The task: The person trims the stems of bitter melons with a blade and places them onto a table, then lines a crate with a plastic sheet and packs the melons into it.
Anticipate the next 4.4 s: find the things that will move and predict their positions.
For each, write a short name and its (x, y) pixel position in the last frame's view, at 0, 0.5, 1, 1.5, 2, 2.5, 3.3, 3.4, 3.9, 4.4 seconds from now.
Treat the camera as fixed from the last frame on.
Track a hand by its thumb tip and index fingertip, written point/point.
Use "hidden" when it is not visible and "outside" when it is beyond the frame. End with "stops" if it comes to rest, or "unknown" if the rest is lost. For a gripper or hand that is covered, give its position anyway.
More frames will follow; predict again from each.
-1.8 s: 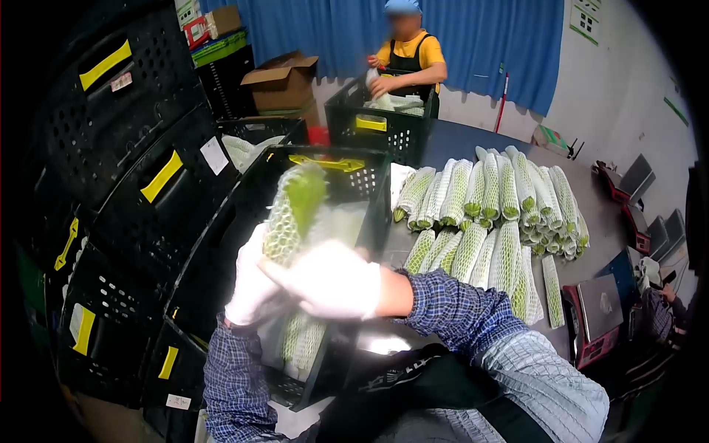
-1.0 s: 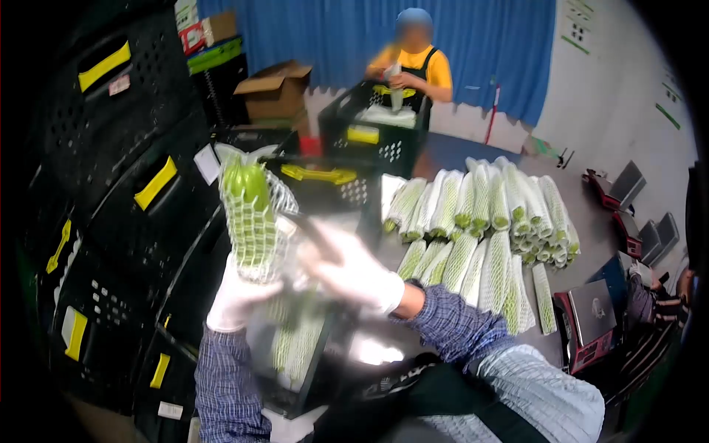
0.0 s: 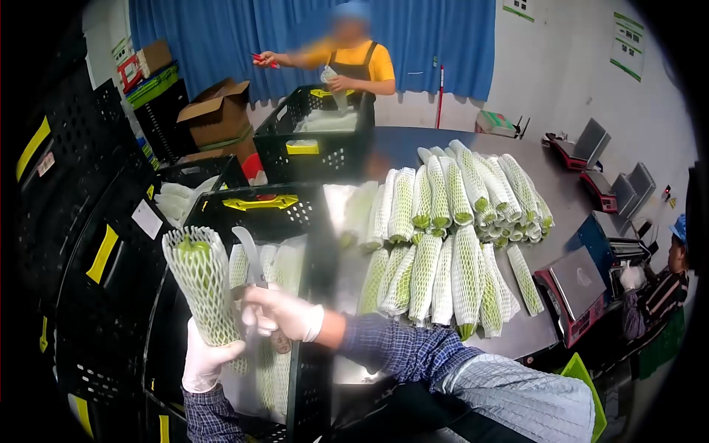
curved metal knife: (254, 266) (256, 267) (238, 264) (241, 269) (267, 274) (297, 278) (250, 392) (236, 393) (241, 322) (251, 265)
bitter melon in foam net: (206, 288) (223, 291) (245, 327) (227, 294) (186, 318) (177, 309) (203, 317) (196, 305) outside outside
left hand: (248, 344)/(237, 300) (252, 341)/(237, 301) (228, 318)/(222, 298) (177, 310)/(166, 280) (169, 309)/(191, 283) (208, 333)/(191, 299) (234, 341)/(216, 291) (228, 332)/(209, 292) unknown
right hand: (244, 290)/(230, 297) (245, 283)/(244, 300) (232, 293)/(222, 307) (224, 317)/(220, 255) (248, 248)/(253, 184) (260, 302)/(253, 297) (241, 347)/(230, 346) (244, 367)/(227, 365) (245, 304)/(241, 298) (245, 289)/(238, 285)

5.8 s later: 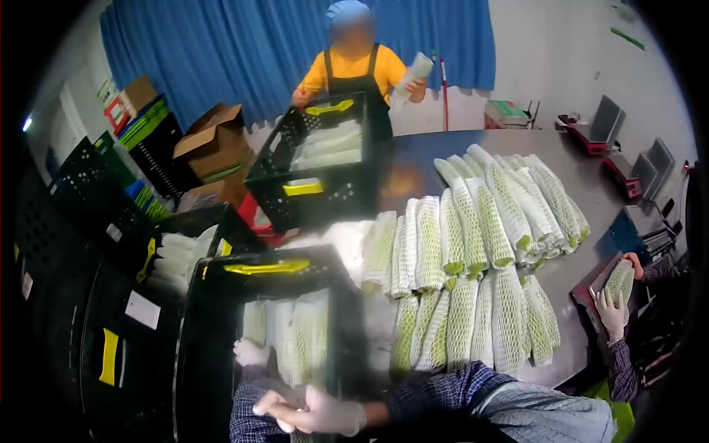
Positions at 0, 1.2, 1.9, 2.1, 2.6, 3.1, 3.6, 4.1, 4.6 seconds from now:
curved metal knife: hidden (232, 405) (240, 382) (213, 431) outside outside outside outside outside
bitter melon in foam net: (255, 327) outside outside outside outside outside outside outside (245, 427)
left hand: (269, 346)/(249, 341) outside/(236, 440) outside/(191, 438) (210, 435)/(183, 436) outside/(212, 430) outside/(238, 427) outside/(247, 426) outside/(199, 429) (225, 436)/(189, 438)
right hand: (272, 410)/(258, 409) (238, 396)/(222, 392) (239, 401)/(248, 408) outside outside/(207, 440) outside outside outside outside

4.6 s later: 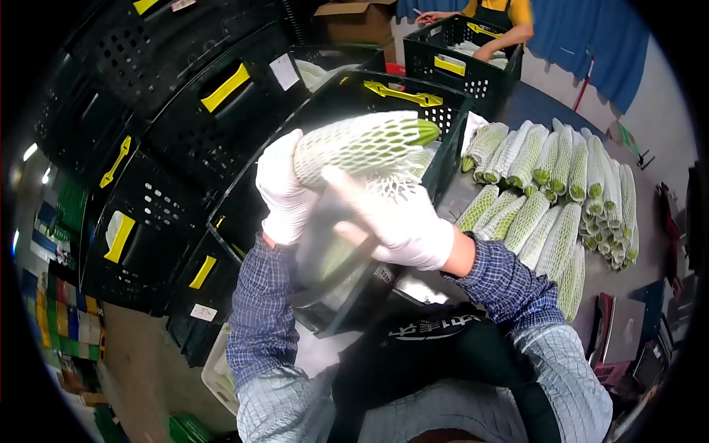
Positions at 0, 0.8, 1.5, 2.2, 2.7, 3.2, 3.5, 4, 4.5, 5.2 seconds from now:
curved metal knife: (338, 271) (398, 153) (323, 290) (326, 302) (390, 280) (399, 212) (436, 205) (384, 228) (353, 255) (467, 132)
bitter melon in foam net: (360, 146) (375, 138) (374, 162) (371, 161) (364, 165) (377, 169) (376, 172) (355, 169) (352, 169) (388, 166)
left hand: (323, 159)/(298, 130) (380, 190)/(358, 151) (343, 169)/(323, 141) (366, 211)/(371, 148) (364, 226)/(384, 158) (421, 235)/(442, 167) (392, 233)/(404, 174) (381, 226)/(387, 171) (365, 219)/(376, 172) (343, 178)/(368, 166)
right hand: (350, 226)/(335, 171) (402, 149)/(423, 125) (354, 262)/(337, 246) (344, 261)/(329, 244) (393, 204)/(378, 179) (433, 156)/(421, 118) (434, 154)/(441, 132) (375, 214)/(385, 164) (345, 238)/(364, 182) (417, 154)/(403, 122)

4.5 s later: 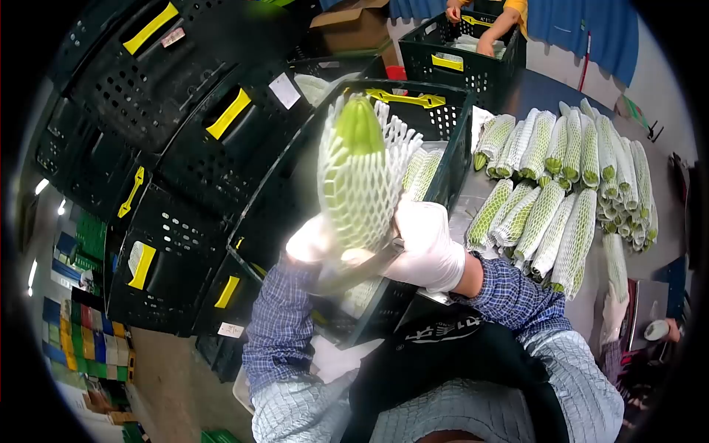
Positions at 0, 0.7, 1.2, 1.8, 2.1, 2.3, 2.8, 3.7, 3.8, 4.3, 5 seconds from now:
curved metal knife: (363, 269) (462, 137) (646, 225) (627, 235) (619, 239) (613, 241) (593, 234) (564, 190) (549, 168) (431, 174) (392, 235)
bitter melon in foam net: (359, 183) (390, 178) (622, 247) (594, 284) (581, 282) (581, 282) (581, 282) hidden hidden hidden hidden
bitter melon in foam net: hidden hidden hidden hidden hidden (391, 175) (392, 166) (358, 107) (358, 105) (386, 147) (327, 157)
left hand: (373, 233)/(381, 184) (346, 196)/(371, 179) (383, 221)/(393, 196) (372, 171)/(385, 175) (379, 176)/(382, 178) (376, 178)/(374, 179) (394, 177)/(383, 182) (375, 146)/(368, 120) (388, 154)/(381, 123) (404, 211)/(403, 174) (366, 194)/(358, 159)
right hand: (354, 253)/(367, 197) (412, 168)/(397, 134) (627, 233)/(623, 231) (601, 273)/(603, 276) (619, 258)/(620, 252) (595, 239)/(593, 229) (574, 234)/(572, 224) (538, 190)/(533, 175) (522, 165)/(519, 141) (414, 131)/(412, 101) (393, 239)/(373, 230)

